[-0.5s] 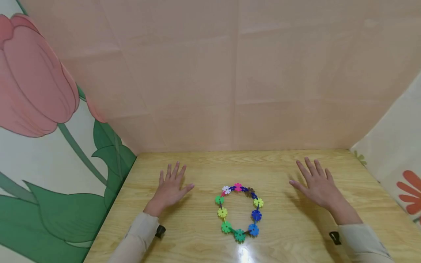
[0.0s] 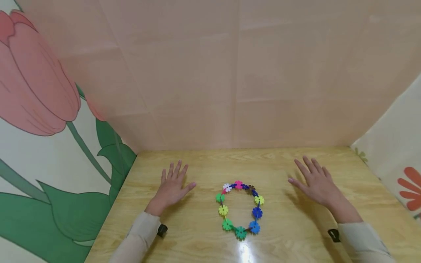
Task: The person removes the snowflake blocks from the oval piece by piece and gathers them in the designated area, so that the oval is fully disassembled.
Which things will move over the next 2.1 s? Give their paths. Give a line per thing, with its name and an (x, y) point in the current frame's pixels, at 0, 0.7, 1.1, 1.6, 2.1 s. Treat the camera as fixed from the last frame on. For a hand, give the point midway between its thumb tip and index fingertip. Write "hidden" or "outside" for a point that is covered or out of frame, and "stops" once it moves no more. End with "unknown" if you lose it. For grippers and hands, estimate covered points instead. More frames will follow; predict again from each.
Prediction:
left hand: (198, 174) (211, 174) (220, 177) (229, 180) (236, 182)
right hand: (301, 170) (285, 171) (276, 173) (266, 175) (259, 179)

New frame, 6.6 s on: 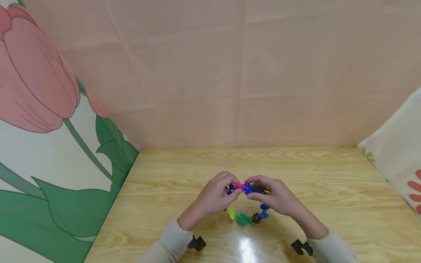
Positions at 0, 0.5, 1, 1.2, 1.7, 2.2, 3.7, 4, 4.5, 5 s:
left hand: (249, 191) (248, 189) (248, 191) (247, 191) (244, 192) (245, 193) (241, 184) (245, 186) (252, 190) (253, 189)

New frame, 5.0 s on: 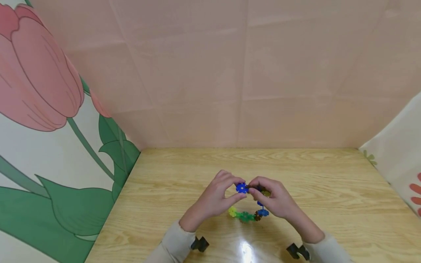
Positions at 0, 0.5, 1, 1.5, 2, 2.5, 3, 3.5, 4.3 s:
multicolored snowflake block chain: (251, 218) (255, 218) (256, 218) (256, 217) (256, 217) (262, 218) (268, 216) stops
blue snowflake block: (241, 188) (241, 187) (239, 187) (238, 185) (228, 182) (215, 179) (205, 180) (199, 180) (190, 182)
left hand: (254, 190) (253, 189) (252, 189) (250, 186) (240, 183) (227, 180) (216, 181) (208, 180) (200, 182)
right hand: (257, 191) (256, 191) (255, 190) (257, 187) (255, 187) (259, 185) (264, 184) stops

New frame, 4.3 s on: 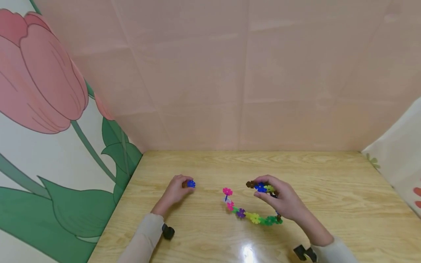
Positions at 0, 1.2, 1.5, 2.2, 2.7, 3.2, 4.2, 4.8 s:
brown snowflake block: (251, 184) (249, 186) (249, 185) (249, 183) (247, 184) (246, 185) (244, 187) (242, 187)
left hand: (201, 184) (197, 180) (204, 176) (230, 176) (243, 181) (251, 185) (257, 189) (255, 190)

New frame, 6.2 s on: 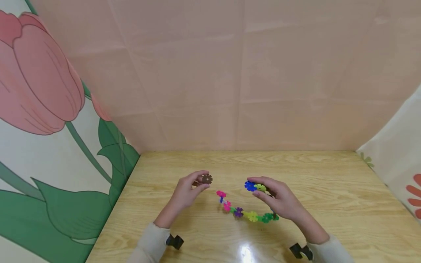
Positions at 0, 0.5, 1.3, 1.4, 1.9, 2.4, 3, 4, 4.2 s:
brown snowflake block: (207, 179) (190, 177) (177, 179) (175, 179) (175, 182) (174, 181) hidden (175, 183) (175, 183)
blue snowflake block: (250, 186) (249, 186) (250, 186) (249, 186) (249, 184) (246, 188) (246, 190) stops
left hand: (217, 179) (199, 177) (186, 177) (185, 178) (184, 181) (184, 182) (188, 178) (231, 183) (237, 186)
right hand: (259, 186) (259, 187) (261, 186) (260, 186) (261, 185) (261, 189) (262, 192) (260, 194) (259, 195)

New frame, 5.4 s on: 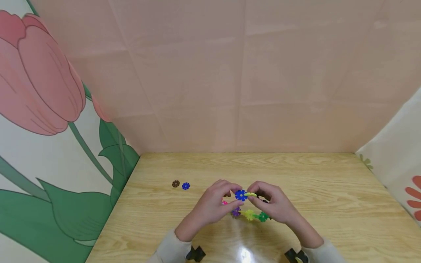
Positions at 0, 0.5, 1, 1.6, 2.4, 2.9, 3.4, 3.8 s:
blue snowflake block: (241, 195) (240, 194) (240, 194) (236, 192) (200, 193) (185, 195) (175, 198) (174, 200)
left hand: (250, 196) (250, 195) (251, 195) (247, 194) (212, 193) (195, 195) (186, 198) (185, 200)
right hand: (257, 199) (256, 198) (255, 198) (258, 194) (258, 189) (259, 190) (255, 195) (253, 194)

